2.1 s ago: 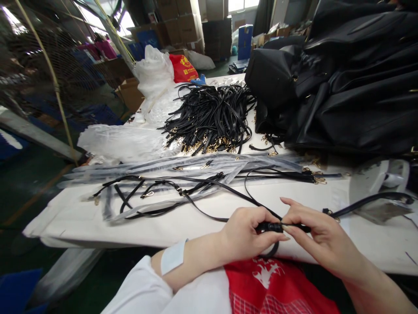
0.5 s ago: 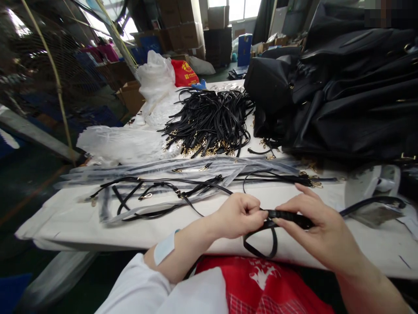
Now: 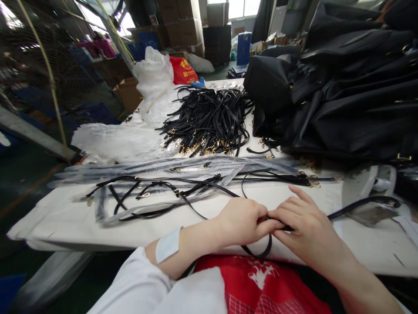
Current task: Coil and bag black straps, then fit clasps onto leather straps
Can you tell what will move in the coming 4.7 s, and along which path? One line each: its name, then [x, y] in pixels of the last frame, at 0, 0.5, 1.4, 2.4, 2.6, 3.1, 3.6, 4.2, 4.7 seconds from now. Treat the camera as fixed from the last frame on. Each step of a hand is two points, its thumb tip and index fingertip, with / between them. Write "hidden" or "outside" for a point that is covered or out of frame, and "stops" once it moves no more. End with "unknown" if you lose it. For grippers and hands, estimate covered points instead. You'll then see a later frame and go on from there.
black leather strap with gold buckle and clasps: [269, 218] [272, 226] [266, 207] [260, 190] [262, 189] [262, 200] [253, 197] [240, 185] [259, 198]
left hand: [282, 227]/[261, 230] [279, 223]/[252, 230] [255, 227]/[256, 203] [261, 193]/[258, 198] [251, 185]/[260, 187] [213, 173]/[255, 196] [245, 190]/[251, 201] [237, 177]/[236, 189] [259, 189]/[252, 200]
right hand: [272, 220]/[270, 225] [266, 225]/[272, 230] [267, 208]/[268, 204] [265, 192]/[259, 186] [266, 196]/[260, 187] [270, 202]/[259, 202] [268, 209]/[258, 201] [263, 206]/[253, 205] [264, 208]/[257, 190]

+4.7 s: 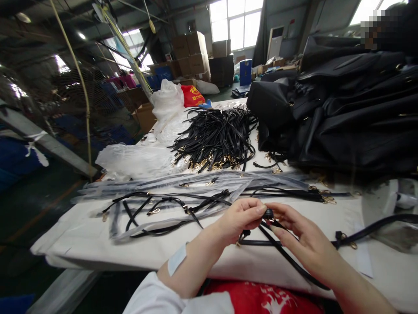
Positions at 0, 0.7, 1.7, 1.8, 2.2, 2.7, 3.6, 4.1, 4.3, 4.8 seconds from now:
black leather strap with gold buckle and clasps: [268, 215] [272, 204] [276, 205] [277, 205] [272, 210] [274, 208] [272, 216] [272, 224] [274, 223] [277, 216]
left hand: [266, 206]/[260, 218] [270, 206]/[273, 200] [282, 213]/[282, 201] [283, 213]/[281, 205] [273, 213]/[272, 203] [277, 207]/[276, 200] [271, 201]/[268, 226] [278, 212]/[259, 225] [276, 211]/[261, 226] [277, 205]/[272, 224]
right hand: [273, 226]/[265, 206] [280, 207]/[271, 206] [283, 211]/[272, 207] [284, 210]/[273, 205] [278, 218]/[271, 204] [279, 218]/[276, 212] [281, 228]/[276, 216] [271, 228]/[270, 218] [271, 227]/[273, 220] [280, 220]/[273, 211]

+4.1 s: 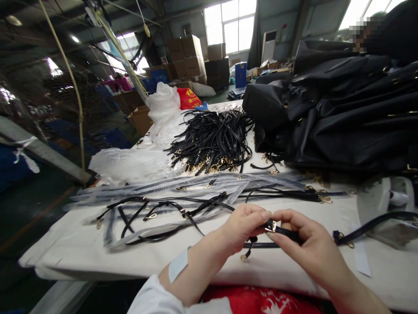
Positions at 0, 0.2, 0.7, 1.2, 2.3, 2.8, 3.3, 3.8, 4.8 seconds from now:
black leather strap with gold buckle and clasps: [270, 226] [272, 225] [274, 218] [277, 221] [251, 195] [235, 195] [231, 187] [229, 184] [226, 185]
left hand: [275, 214]/[257, 228] [274, 214]/[259, 228] [274, 207]/[270, 227] [279, 209]/[280, 229] [249, 187]/[260, 193] [225, 173]/[239, 174] [220, 166]/[228, 167] [214, 166]/[221, 166] [213, 169]/[219, 170]
right hand: [270, 231]/[268, 220] [269, 229]/[271, 222] [278, 222]/[271, 213] [276, 221]/[274, 217] [277, 219]/[277, 210] [264, 221]/[258, 209] [262, 235]/[258, 242] [271, 216]/[270, 230] [265, 224]/[268, 226]

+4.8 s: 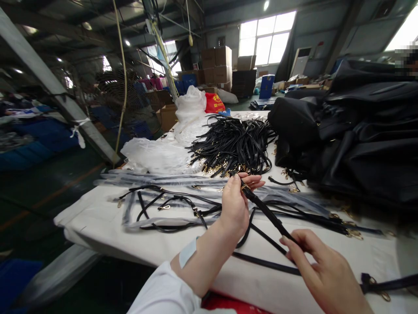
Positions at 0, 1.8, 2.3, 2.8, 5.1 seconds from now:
black leather strap with gold buckle and clasps: [249, 192] [267, 233] [252, 225] [267, 229] [279, 231]
left hand: [238, 173]/[245, 176] [201, 227]/[210, 209] [192, 217]/[196, 214] [230, 205]/[230, 202] [244, 214]/[235, 204]

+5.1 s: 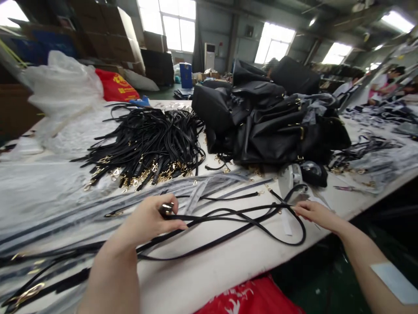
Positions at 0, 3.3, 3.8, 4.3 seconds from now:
black leather strap with gold buckle and clasps: [222, 217] [221, 220] [205, 240] [209, 225]
black leather strap with gold buckle and clasps: [167, 210] [126, 245] [85, 285] [149, 247]
left hand: [185, 224]/[172, 217] [128, 249]/[131, 253] [72, 310]/outside [160, 251]/[153, 263]

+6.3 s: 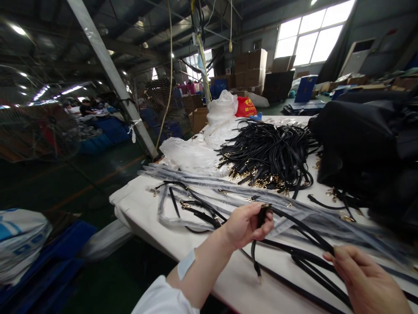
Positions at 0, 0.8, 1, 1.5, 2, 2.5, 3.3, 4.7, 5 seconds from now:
black leather strap with gold buckle and clasps: [269, 209] [257, 203] [258, 203] [264, 203] [336, 269] [338, 258] [334, 254] [355, 277] [356, 288]
left hand: [262, 204]/[269, 217] [250, 190]/[256, 206] [253, 191]/[260, 207] [257, 192]/[266, 211] [335, 281]/[329, 283] [333, 259]/[331, 267] [332, 256]/[322, 261] [383, 302]/[360, 282] outside/[372, 297]
right hand: [330, 248]/[329, 253] [351, 258]/[347, 265] [353, 262]/[348, 269] [321, 252]/[320, 258] [347, 265]/[321, 242] [417, 279]/[362, 264] [385, 280]/[349, 262] [381, 288]/outside [377, 293]/outside

